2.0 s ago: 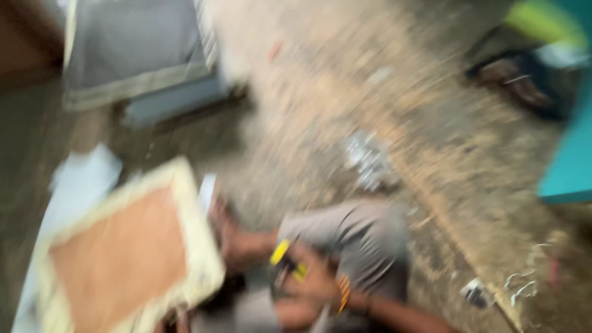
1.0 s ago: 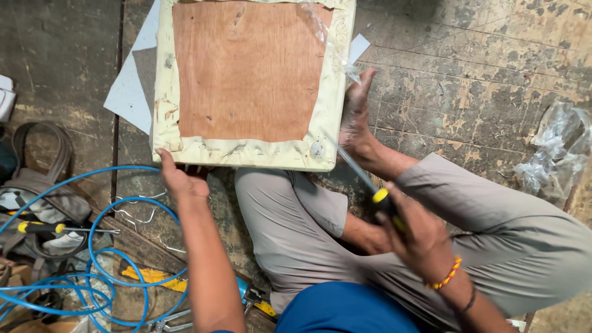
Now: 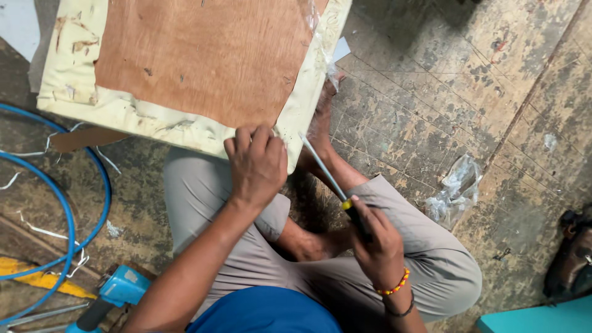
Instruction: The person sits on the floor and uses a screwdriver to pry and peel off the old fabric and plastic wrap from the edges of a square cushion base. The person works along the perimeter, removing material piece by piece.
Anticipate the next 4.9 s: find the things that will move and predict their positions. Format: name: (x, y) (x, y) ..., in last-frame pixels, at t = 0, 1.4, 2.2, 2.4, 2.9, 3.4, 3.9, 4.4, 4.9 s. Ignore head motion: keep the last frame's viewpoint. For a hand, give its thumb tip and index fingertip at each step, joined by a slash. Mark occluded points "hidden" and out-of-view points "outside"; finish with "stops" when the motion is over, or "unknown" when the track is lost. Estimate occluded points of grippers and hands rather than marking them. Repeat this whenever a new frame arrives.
square plywood cushion base with cream fabric edging: (204, 46) (214, 52) (209, 48) (210, 43) (212, 39) (213, 32) (211, 33) (207, 33) (213, 36)
screwdriver with black and yellow handle: (341, 196) (336, 198) (310, 213) (310, 204) (319, 211) (286, 203) (319, 208) (317, 214) (324, 193)
left hand: (284, 149)/(277, 148) (266, 153)/(264, 148) (237, 150)/(254, 139) (234, 150)/(253, 140) (230, 149)/(249, 137) (230, 145)/(248, 133) (264, 179)/(258, 167) (265, 149)/(271, 143) (260, 166)/(263, 160)
right hand: (350, 227)/(354, 197) (363, 237)/(343, 203) (316, 238)/(319, 212) (318, 234)/(319, 211) (331, 236)/(323, 216) (294, 224)/(294, 203) (323, 234)/(329, 211) (322, 240)/(326, 216) (338, 221)/(333, 198)

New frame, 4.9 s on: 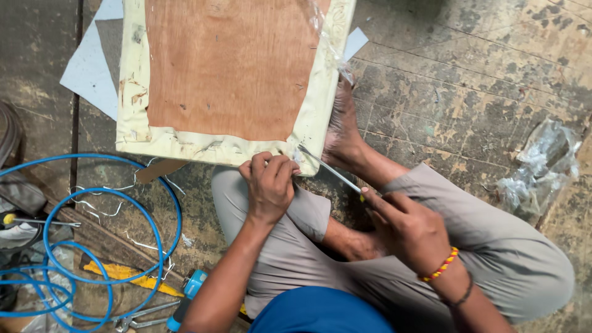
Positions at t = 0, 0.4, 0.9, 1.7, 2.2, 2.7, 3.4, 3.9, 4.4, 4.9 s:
screwdriver with black and yellow handle: (355, 189) (357, 193) (344, 206) (356, 192) (357, 182) (349, 187) (344, 193) (342, 190) (340, 185) (329, 182)
left hand: (292, 170)/(293, 164) (294, 173)/(294, 167) (290, 172)/(293, 168) (300, 169)/(293, 154) (297, 165)/(295, 161) (298, 168)/(296, 164) (297, 167)/(294, 164) (295, 164)/(292, 161) (294, 162)/(292, 160) (288, 158)/(286, 157)
right hand: (375, 216)/(365, 192) (382, 223)/(368, 199) (352, 231)/(351, 207) (372, 217)/(366, 196) (380, 207)/(368, 185) (361, 210)/(354, 185) (360, 218)/(353, 197) (355, 216)/(350, 196) (352, 210)/(349, 190) (335, 201)/(333, 180)

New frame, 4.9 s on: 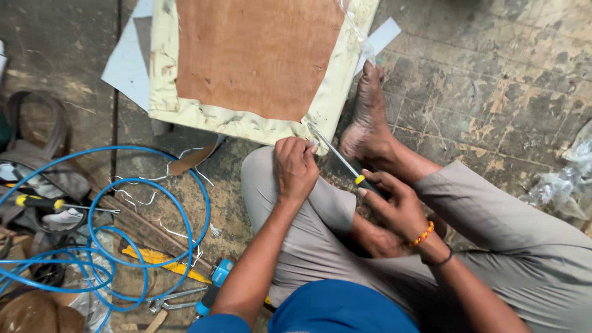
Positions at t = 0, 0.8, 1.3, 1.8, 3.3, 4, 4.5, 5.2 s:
square plywood cushion base with cream fabric edging: (254, 46) (255, 39) (269, 31) (269, 32) (281, 34) stops
screwdriver with black and yellow handle: (355, 174) (350, 169) (421, 130) (393, 164) (388, 167) (391, 166) (407, 169) (387, 166)
left hand: (313, 149)/(312, 148) (313, 142)/(310, 142) (374, 136)/(374, 129) (330, 123)/(330, 123) (353, 111)/(351, 106) (354, 108)/(353, 103) stops
right hand: (361, 194)/(360, 173) (366, 178)/(360, 165) (430, 154)/(437, 132) (398, 190)/(403, 167) (387, 186)/(387, 170) (387, 186)/(395, 172) (407, 186)/(403, 177) (383, 182)/(391, 167)

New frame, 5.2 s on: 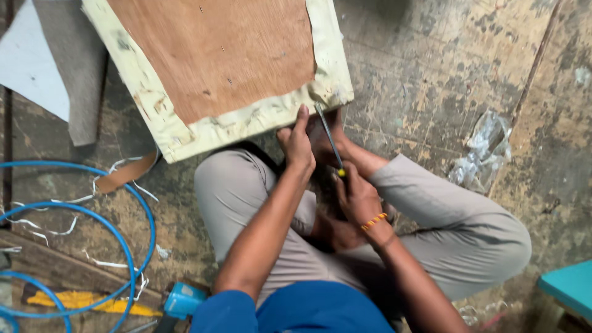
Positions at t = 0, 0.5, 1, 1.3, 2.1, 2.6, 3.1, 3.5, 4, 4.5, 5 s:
square plywood cushion base with cream fabric edging: (222, 32) (225, 27) (222, 27) (220, 28) (212, 21) (216, 23) (219, 25) (213, 21) stops
screwdriver with black and yellow handle: (339, 163) (334, 162) (337, 151) (334, 162) (323, 155) (326, 164) (326, 154) (316, 160) (321, 156) (321, 151) (313, 147)
left hand: (303, 106)/(304, 105) (261, 113)/(265, 105) (260, 112)/(263, 105) (260, 113)/(260, 106) (261, 108)/(259, 102) (260, 109)/(264, 104) stops
right hand: (336, 177)/(342, 163) (334, 177)/(333, 160) (339, 167)/(342, 147) (335, 178)/(337, 160) (322, 167)/(331, 158) (328, 178)/(331, 168) (323, 161)/(327, 147) (315, 172)/(326, 163) (318, 169)/(322, 156) (314, 160)/(322, 150) (309, 162)/(320, 153)

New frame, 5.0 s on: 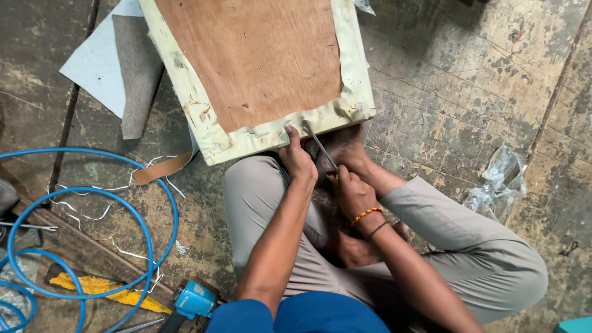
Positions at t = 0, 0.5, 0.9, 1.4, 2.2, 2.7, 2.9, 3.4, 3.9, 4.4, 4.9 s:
screwdriver with black and yellow handle: (333, 165) (371, 180) (367, 174) (369, 156) (345, 167) (361, 164) (356, 160) (342, 174) (355, 164) (360, 143) (348, 160)
left hand: (286, 124)/(295, 121) (308, 117)/(312, 113) (314, 153)/(303, 142) (267, 133)/(274, 120) (267, 130)/(274, 117) stops
right hand: (328, 177)/(339, 171) (366, 201)/(372, 182) (370, 195)/(373, 169) (376, 175)/(372, 151) (347, 187)/(350, 162) (365, 183)/(361, 154) (360, 184)/(359, 158) (342, 187)/(341, 166) (356, 180)/(358, 157) (355, 166)/(361, 146) (346, 177)/(348, 159)

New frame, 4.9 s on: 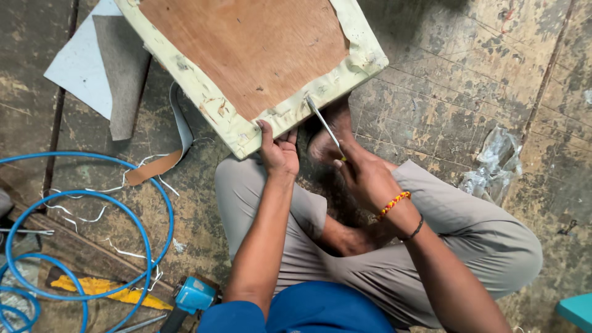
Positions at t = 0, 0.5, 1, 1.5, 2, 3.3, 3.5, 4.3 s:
screwdriver with black and yellow handle: (339, 149) (339, 163) (334, 148) (324, 153) (327, 151) (325, 158) (327, 162) (321, 156)
left hand: (260, 121)/(267, 108) (261, 120)/(268, 108) (264, 119)/(268, 110) (263, 118)/(270, 107) (265, 117)/(270, 108) (267, 118)/(267, 107) (268, 118)/(267, 109) (273, 116)/(274, 108)
right hand: (337, 166)/(339, 148) (338, 181)/(339, 157) (345, 167)/(338, 146) (327, 176)/(324, 152) (329, 172)/(324, 149) (331, 183)/(326, 156) (336, 185)/(329, 159) (336, 175)/(322, 152)

